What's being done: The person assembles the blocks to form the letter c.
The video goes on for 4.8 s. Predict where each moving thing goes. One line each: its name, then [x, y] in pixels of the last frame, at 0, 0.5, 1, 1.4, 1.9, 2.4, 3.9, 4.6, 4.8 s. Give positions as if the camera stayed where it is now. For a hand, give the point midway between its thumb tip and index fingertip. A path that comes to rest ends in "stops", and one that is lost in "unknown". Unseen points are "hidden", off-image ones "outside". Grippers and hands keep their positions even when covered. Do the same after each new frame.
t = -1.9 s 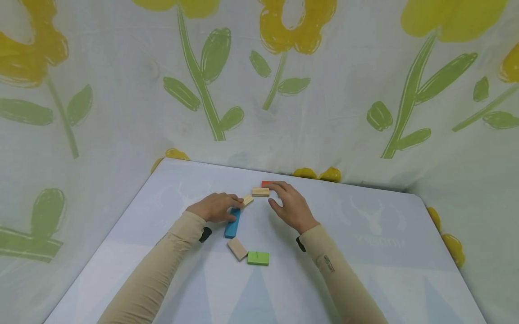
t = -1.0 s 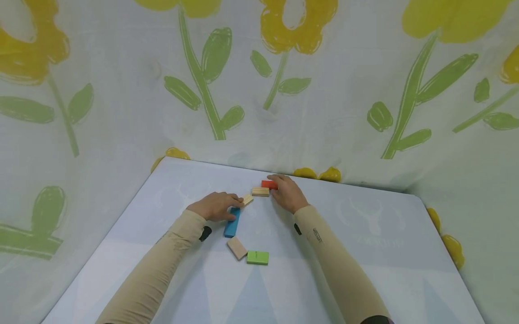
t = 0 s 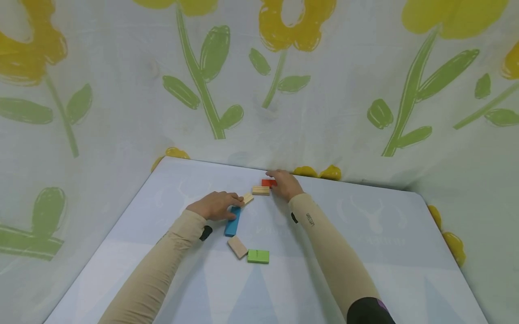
red rectangular block: [269, 183] [269, 183] [267, 182] [267, 182] [269, 178] [272, 173] [281, 203] [288, 219] [290, 223]
right hand: [267, 181] [265, 181] [265, 182] [266, 182] [267, 179] [269, 174] [281, 205] [288, 221] [288, 226]

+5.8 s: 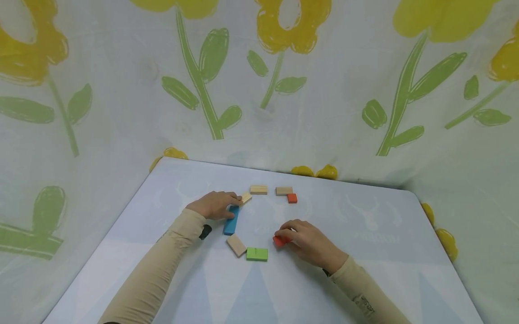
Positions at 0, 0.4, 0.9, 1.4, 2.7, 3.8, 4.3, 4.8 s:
red rectangular block: [281, 240] [280, 244] [282, 244] [281, 248] [278, 253] stops
right hand: [281, 242] [280, 244] [281, 246] [280, 250] [277, 255] [274, 240] [270, 223] [265, 203]

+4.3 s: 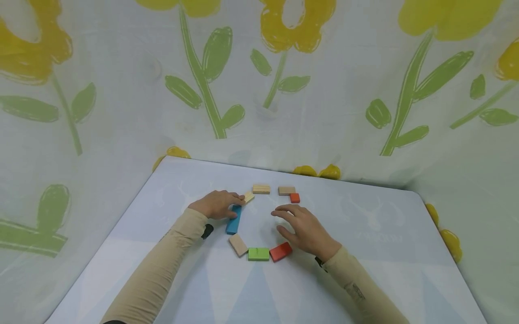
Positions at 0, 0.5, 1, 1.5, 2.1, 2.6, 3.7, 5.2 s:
right hand: [273, 223] [268, 203] [264, 185] [258, 183] [257, 179] [256, 186] [260, 191] [259, 194]

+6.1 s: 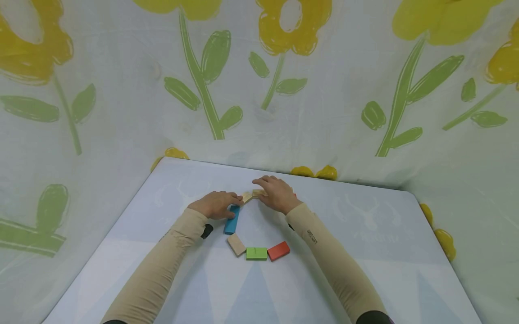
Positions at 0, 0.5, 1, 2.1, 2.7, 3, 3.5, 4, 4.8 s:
right hand: [253, 190] [259, 184] [275, 179] [281, 190] [279, 191] [279, 192] [280, 195] [279, 197] [275, 196]

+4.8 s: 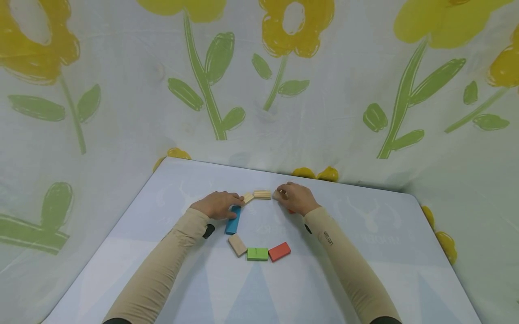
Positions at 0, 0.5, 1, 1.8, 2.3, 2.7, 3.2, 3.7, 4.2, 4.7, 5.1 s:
small red cube: hidden hidden hidden hidden [293, 208] [293, 208] [293, 208] [294, 207] [298, 205] [300, 207] [300, 217]
right hand: [276, 197] [275, 198] [275, 199] [274, 199] [279, 192] [288, 191] [288, 206] [290, 210] [296, 207] [297, 211] [297, 222]

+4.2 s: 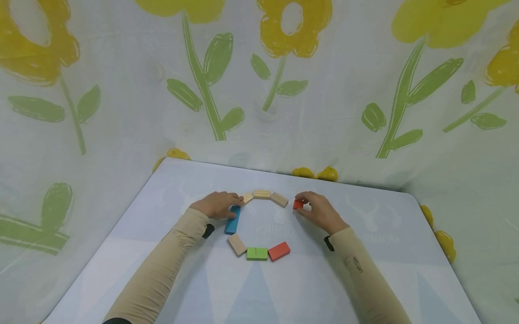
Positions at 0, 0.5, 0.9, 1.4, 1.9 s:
small red cube: [298, 204] [299, 206] [299, 216] [295, 229] [291, 235]
right hand: [295, 207] [296, 210] [297, 221] [292, 233] [289, 239]

